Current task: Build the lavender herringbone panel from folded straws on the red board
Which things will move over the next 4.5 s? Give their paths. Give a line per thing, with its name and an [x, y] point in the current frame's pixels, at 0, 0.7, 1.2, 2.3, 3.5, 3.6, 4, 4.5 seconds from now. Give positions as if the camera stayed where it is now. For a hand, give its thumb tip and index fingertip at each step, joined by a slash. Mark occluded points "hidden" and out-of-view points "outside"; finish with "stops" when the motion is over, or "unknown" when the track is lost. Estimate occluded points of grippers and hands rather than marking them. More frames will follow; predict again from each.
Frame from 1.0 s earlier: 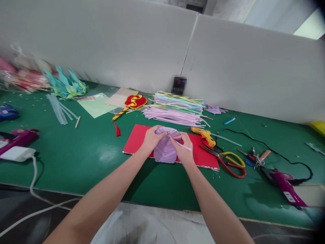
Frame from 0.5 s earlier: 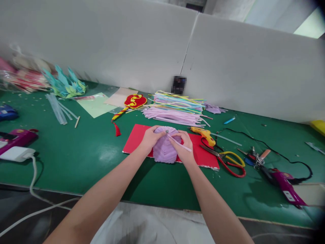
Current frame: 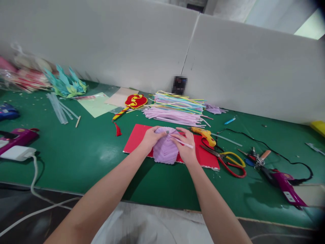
folded lavender pipe cleaner: [180, 141] [180, 141] [180, 140] [180, 134] stops
right hand: [173, 138]/[171, 135] [173, 138]/[170, 135] [174, 138]/[170, 136] [176, 137]/[174, 137] [176, 136]/[175, 135] [177, 135]/[178, 133] [180, 134]/[181, 133] [180, 134]/[179, 133]

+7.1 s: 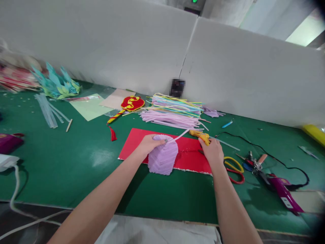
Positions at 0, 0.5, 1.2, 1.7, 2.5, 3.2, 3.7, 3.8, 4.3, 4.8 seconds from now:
red and yellow scissors: [227, 166] [227, 166] [229, 170] [191, 142] [186, 140] [198, 144] [201, 165] [198, 163] [196, 161] [195, 160]
right hand: [201, 139]/[207, 139] [210, 139]/[214, 141] [230, 176]/[227, 166] [180, 143]/[188, 141] [175, 141]/[183, 139] [191, 148]/[197, 142] [198, 168]/[200, 161] [195, 167]/[197, 160] [189, 164]/[192, 163] [188, 164]/[191, 164]

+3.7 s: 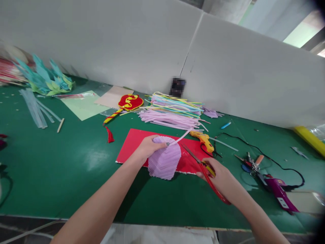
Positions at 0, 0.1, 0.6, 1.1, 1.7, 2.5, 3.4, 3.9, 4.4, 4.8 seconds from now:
red and yellow scissors: [204, 169] [201, 167] [199, 165] [199, 164] [198, 164] [197, 167] [213, 162] stops
folded lavender pipe cleaner: [179, 140] [179, 140] [181, 144] [182, 145] [181, 146] [174, 151] [172, 146] [172, 148] stops
left hand: [169, 144]/[163, 140] [169, 144]/[163, 140] [172, 148]/[168, 145] [173, 149]/[168, 147] [173, 150]/[169, 147] [173, 150]/[168, 148] [171, 147]/[165, 145] [171, 146]/[168, 145] [172, 146]/[168, 146] [170, 144]/[169, 144]
right hand: [200, 171]/[201, 164] [197, 170]/[198, 163] [192, 168]/[193, 166] [191, 168]/[193, 167] [191, 169]/[194, 169] [188, 169]/[192, 173] [193, 152]/[191, 149] [177, 147]/[178, 147] [178, 146]/[180, 146] [178, 145]/[177, 145]

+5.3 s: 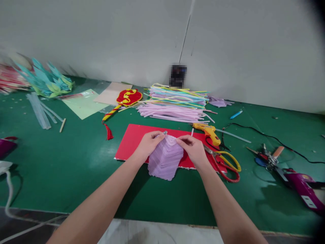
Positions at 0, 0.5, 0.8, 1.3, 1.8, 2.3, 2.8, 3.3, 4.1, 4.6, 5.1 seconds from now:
left hand: [166, 134]/[166, 139] [165, 133]/[166, 135] [165, 134]/[168, 132] [165, 136]/[167, 134] [166, 137]/[166, 136] [169, 138]/[168, 137] [169, 139]/[166, 138] [169, 139]/[167, 138] [165, 135]/[165, 132] stops

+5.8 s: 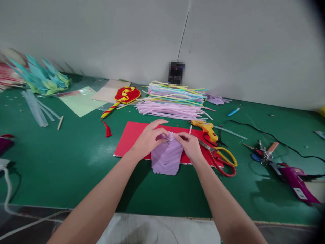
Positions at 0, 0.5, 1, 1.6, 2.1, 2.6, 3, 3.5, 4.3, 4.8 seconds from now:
left hand: [167, 139]/[168, 138] [169, 139]/[169, 140] [168, 140]/[170, 140] [169, 137]/[170, 137] [171, 140]/[173, 139] [172, 139]/[173, 139] [173, 141]/[173, 141] [172, 140]/[172, 140] [173, 137]/[172, 141] [164, 129]/[166, 133]
right hand: [175, 135]/[173, 136] [174, 136]/[172, 136] [175, 135]/[172, 136] [176, 134]/[175, 134] [174, 137]/[174, 142] [174, 138]/[175, 142] [173, 137]/[174, 141] [172, 137]/[174, 141] [175, 135]/[176, 138] [182, 131]/[182, 132]

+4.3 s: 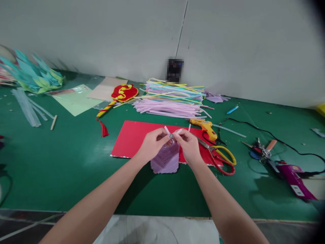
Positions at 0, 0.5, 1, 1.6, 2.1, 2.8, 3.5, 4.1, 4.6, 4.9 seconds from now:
left hand: [172, 136]/[170, 140] [162, 128]/[165, 132] [161, 143]/[156, 136] [162, 130]/[161, 129] [166, 135]/[165, 130] [165, 133]/[164, 129] [165, 135]/[164, 128] [163, 132]/[164, 128] [163, 131]/[165, 125] [164, 133]/[162, 128]
right hand: [174, 134]/[175, 137] [181, 130]/[181, 131] [176, 129]/[177, 130] [174, 133]/[174, 135] [173, 132]/[174, 134] [175, 131]/[174, 129] stops

